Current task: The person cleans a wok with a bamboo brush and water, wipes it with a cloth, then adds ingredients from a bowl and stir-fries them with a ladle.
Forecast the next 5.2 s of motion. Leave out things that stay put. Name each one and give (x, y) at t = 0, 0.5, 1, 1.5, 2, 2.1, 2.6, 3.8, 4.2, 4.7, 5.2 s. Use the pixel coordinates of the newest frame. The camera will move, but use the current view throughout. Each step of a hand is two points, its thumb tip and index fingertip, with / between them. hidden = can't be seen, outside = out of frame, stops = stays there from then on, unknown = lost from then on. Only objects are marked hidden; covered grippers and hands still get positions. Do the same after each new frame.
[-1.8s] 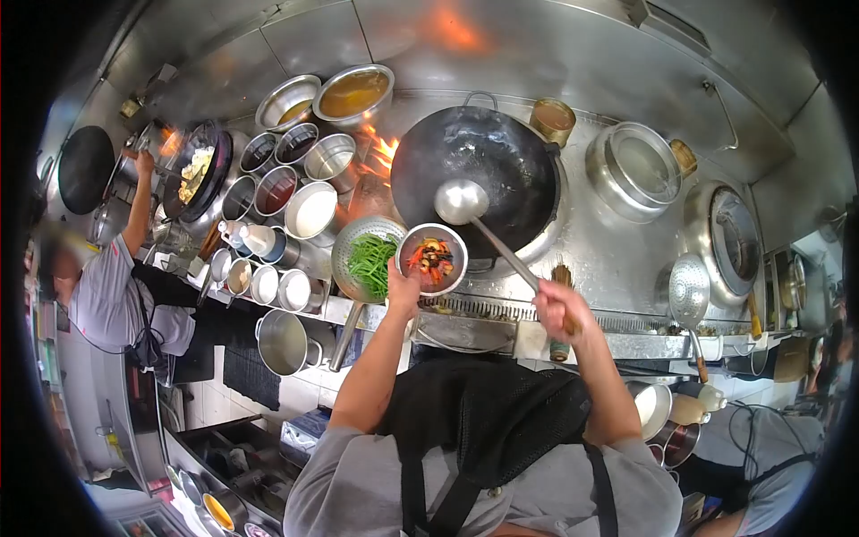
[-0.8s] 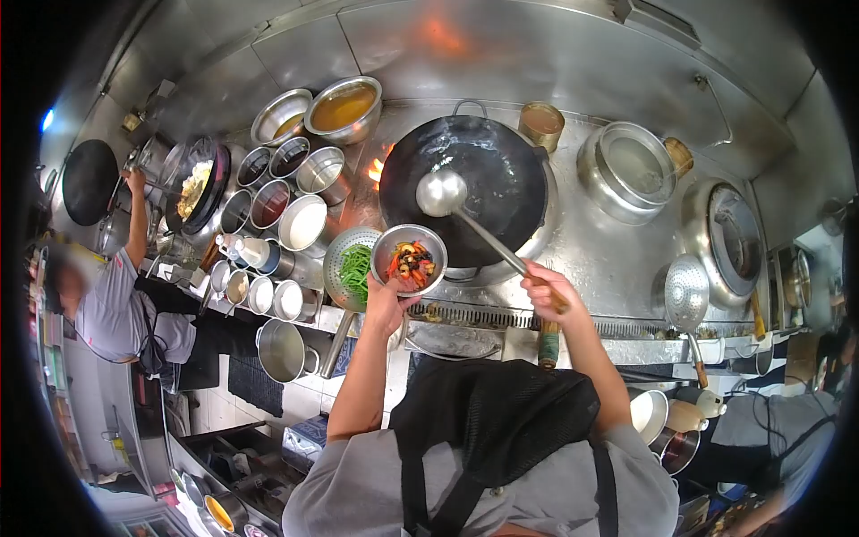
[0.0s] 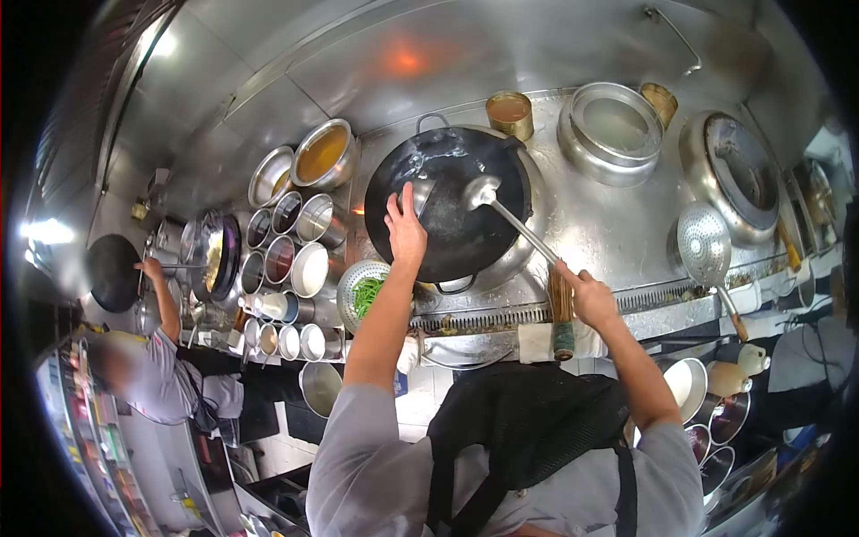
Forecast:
long-handled steel ladle: (521, 228) (546, 237) (529, 221) (495, 218) (476, 244) (474, 239) (489, 256) (474, 227) (437, 260) (426, 254) (440, 237)
small steel bowl: (415, 197) (413, 163) (426, 187) (379, 209) (314, 440) (325, 490) outside hidden hidden hidden hidden
red chili strips and minced meat mix: (433, 241) (446, 212) (446, 212) (446, 212) (440, 222) (440, 220) (446, 218) (447, 210) (427, 238) (421, 235) (431, 230)
left hand: (410, 224)/(407, 185) (411, 188)/(416, 152) (410, 207)/(412, 169) (374, 236)/(349, 212) (333, 450)/(328, 442) (342, 491)/(338, 484) outside (463, 315)/(451, 291) (439, 301)/(437, 295) (433, 301)/(432, 297) (442, 300)/(440, 298)
right hand: (578, 293)/(559, 262) (620, 298)/(596, 268) (607, 282)/(582, 253) (574, 287)/(557, 257) (509, 275)/(510, 260) (504, 274)/(506, 256) (528, 278)/(513, 257) (502, 274)/(504, 247) (459, 304)/(469, 285) (441, 303)/(458, 281) (480, 293)/(474, 264)

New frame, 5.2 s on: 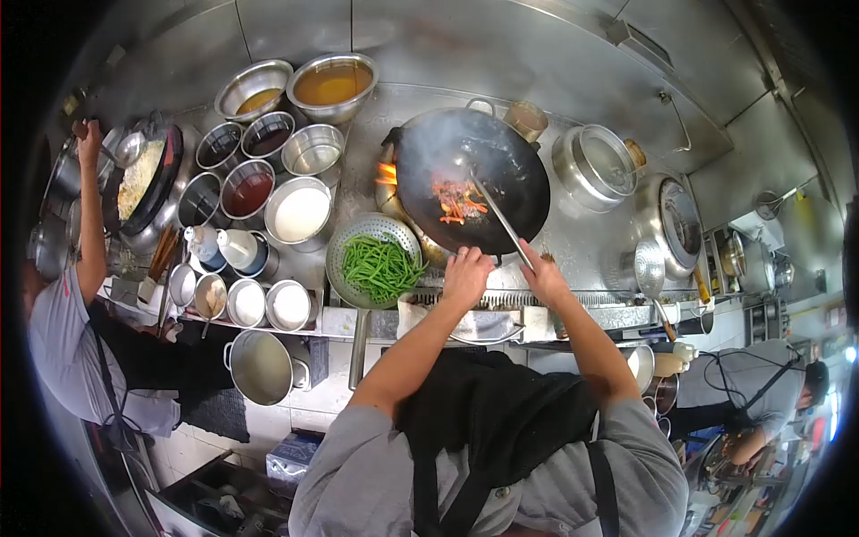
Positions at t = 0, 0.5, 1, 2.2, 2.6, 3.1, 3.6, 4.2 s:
long-handled steel ladle: (494, 208) (556, 263) (530, 195) (507, 200) (573, 234) (550, 212) (530, 221) (519, 199)
red chili strips and minced meat mix: (458, 200) (469, 201) (468, 184) (473, 191) (512, 202) (490, 196) (487, 211) (481, 199)
right hand: (525, 268)/(526, 241) (610, 322)/(600, 291) (543, 253)/(546, 234) (533, 254)/(534, 227) (633, 291)/(623, 267) (574, 251)/(570, 229) (557, 258)/(549, 241) (541, 251)/(540, 226)

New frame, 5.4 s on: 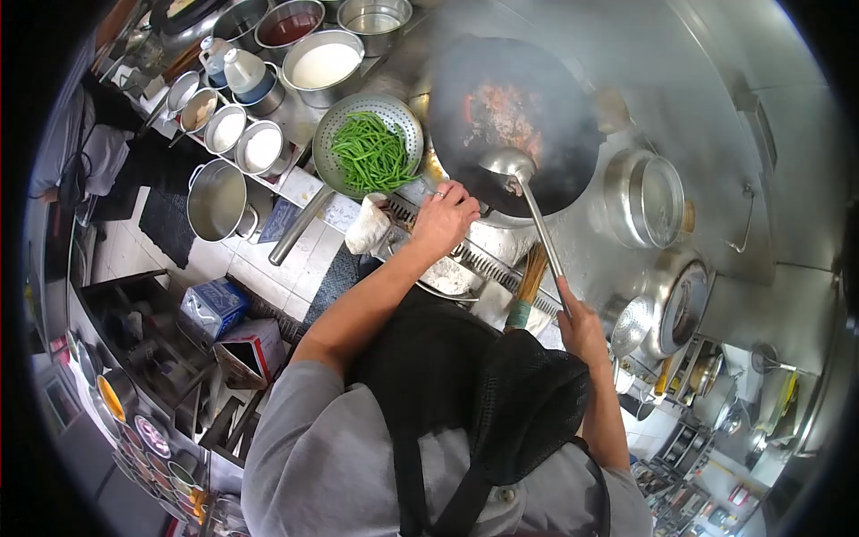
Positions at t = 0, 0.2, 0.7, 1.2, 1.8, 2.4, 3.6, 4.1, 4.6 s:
long-handled steel ladle: (537, 217) (532, 163) (562, 160) (577, 229) (570, 178) (544, 188) (413, 12) (345, 1) outside
red chili strips and minced meat mix: (501, 124) (505, 143) (521, 144) (518, 137) (514, 140) (517, 143) (437, 49) stops
left hand: (475, 219)/(473, 211) (475, 220)/(473, 212) (477, 219)/(474, 212) (477, 218)/(477, 210) (478, 219)/(477, 212) (477, 219)/(477, 212) (365, 230)/(370, 217) (309, 231)/(312, 218) (307, 220)/(310, 206)
right hand: (559, 308)/(560, 270) (542, 251)/(547, 215) (563, 235)/(575, 204) (607, 325)/(613, 291) (555, 237)/(569, 218) (545, 257)/(547, 237) (420, 77)/(433, 56) (340, 30)/(357, 17) (364, 1)/(366, 6)

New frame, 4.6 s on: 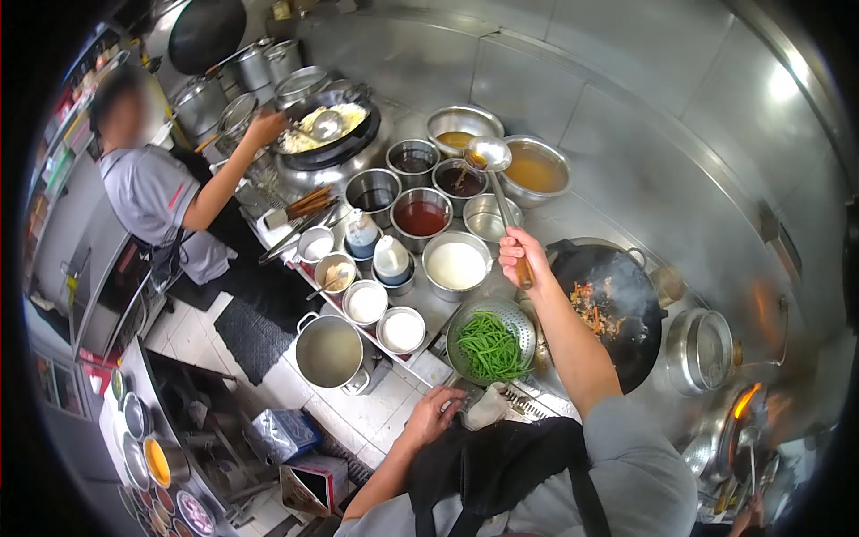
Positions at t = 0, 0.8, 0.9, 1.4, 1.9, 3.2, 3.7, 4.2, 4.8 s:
long-handled steel ladle: (501, 201) (627, 345) (620, 370) (670, 433) (646, 349) (652, 391) (628, 382) (620, 382) (637, 364)
red chili strips and minced meat mix: (593, 309) (599, 334) (601, 344) (628, 357) (606, 323) (615, 343) (594, 340) (589, 347) (596, 335)
left hand: (459, 404)/(462, 394) (587, 423)/(600, 406) (586, 421)/(599, 405) (586, 416)/(597, 402) (581, 417)/(596, 402) (585, 406)/(589, 399) (582, 405)/(587, 400) (580, 407)/(587, 399) (575, 409)/(588, 399)
right hand: (511, 230)/(511, 233) (624, 396)/(635, 373) (628, 423)/(634, 398) (690, 477)/(693, 452) (638, 394)/(648, 375) (667, 441)/(670, 422) (633, 431)/(632, 414) (621, 430)/(623, 413) (629, 417)/(636, 401)

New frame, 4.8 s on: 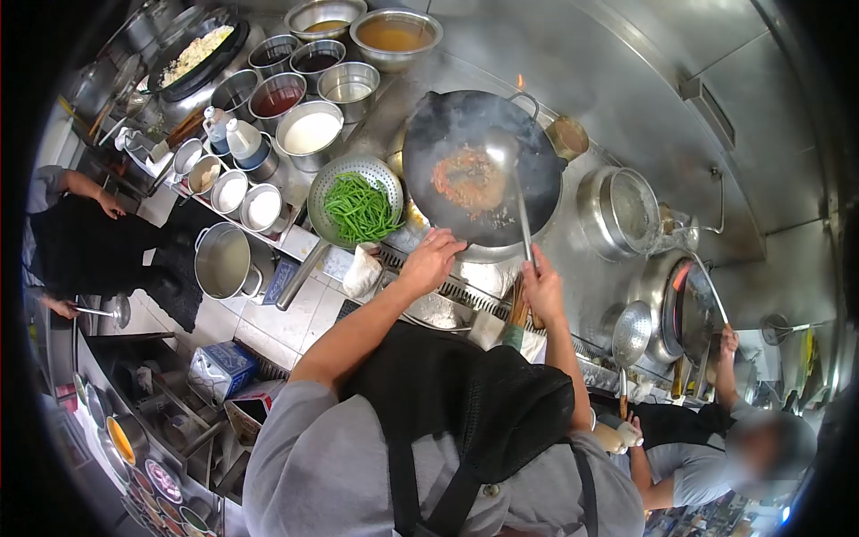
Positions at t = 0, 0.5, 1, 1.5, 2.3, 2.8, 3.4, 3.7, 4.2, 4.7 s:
long-handled steel ladle: (521, 204) (493, 231) (512, 240) (517, 216) (572, 268) (539, 201) (491, 217) (521, 179) (536, 238) (544, 211)
left hand: (451, 259)/(463, 245) (449, 258)/(463, 245) (449, 258)/(463, 243) (448, 258)/(461, 243) (446, 265)/(463, 245) (445, 265)/(466, 245) (442, 267)/(463, 245) (441, 268)/(462, 245) (439, 265)/(458, 246) (436, 255)/(445, 238)
right hand: (523, 266)/(530, 249) (532, 300)/(531, 275) (550, 308)/(549, 278) (541, 277)/(543, 252) (622, 333)/(619, 300) (531, 255)/(544, 235) (510, 274)/(509, 258) (519, 238)/(529, 220) (587, 309)/(586, 282) (534, 270)/(544, 254)

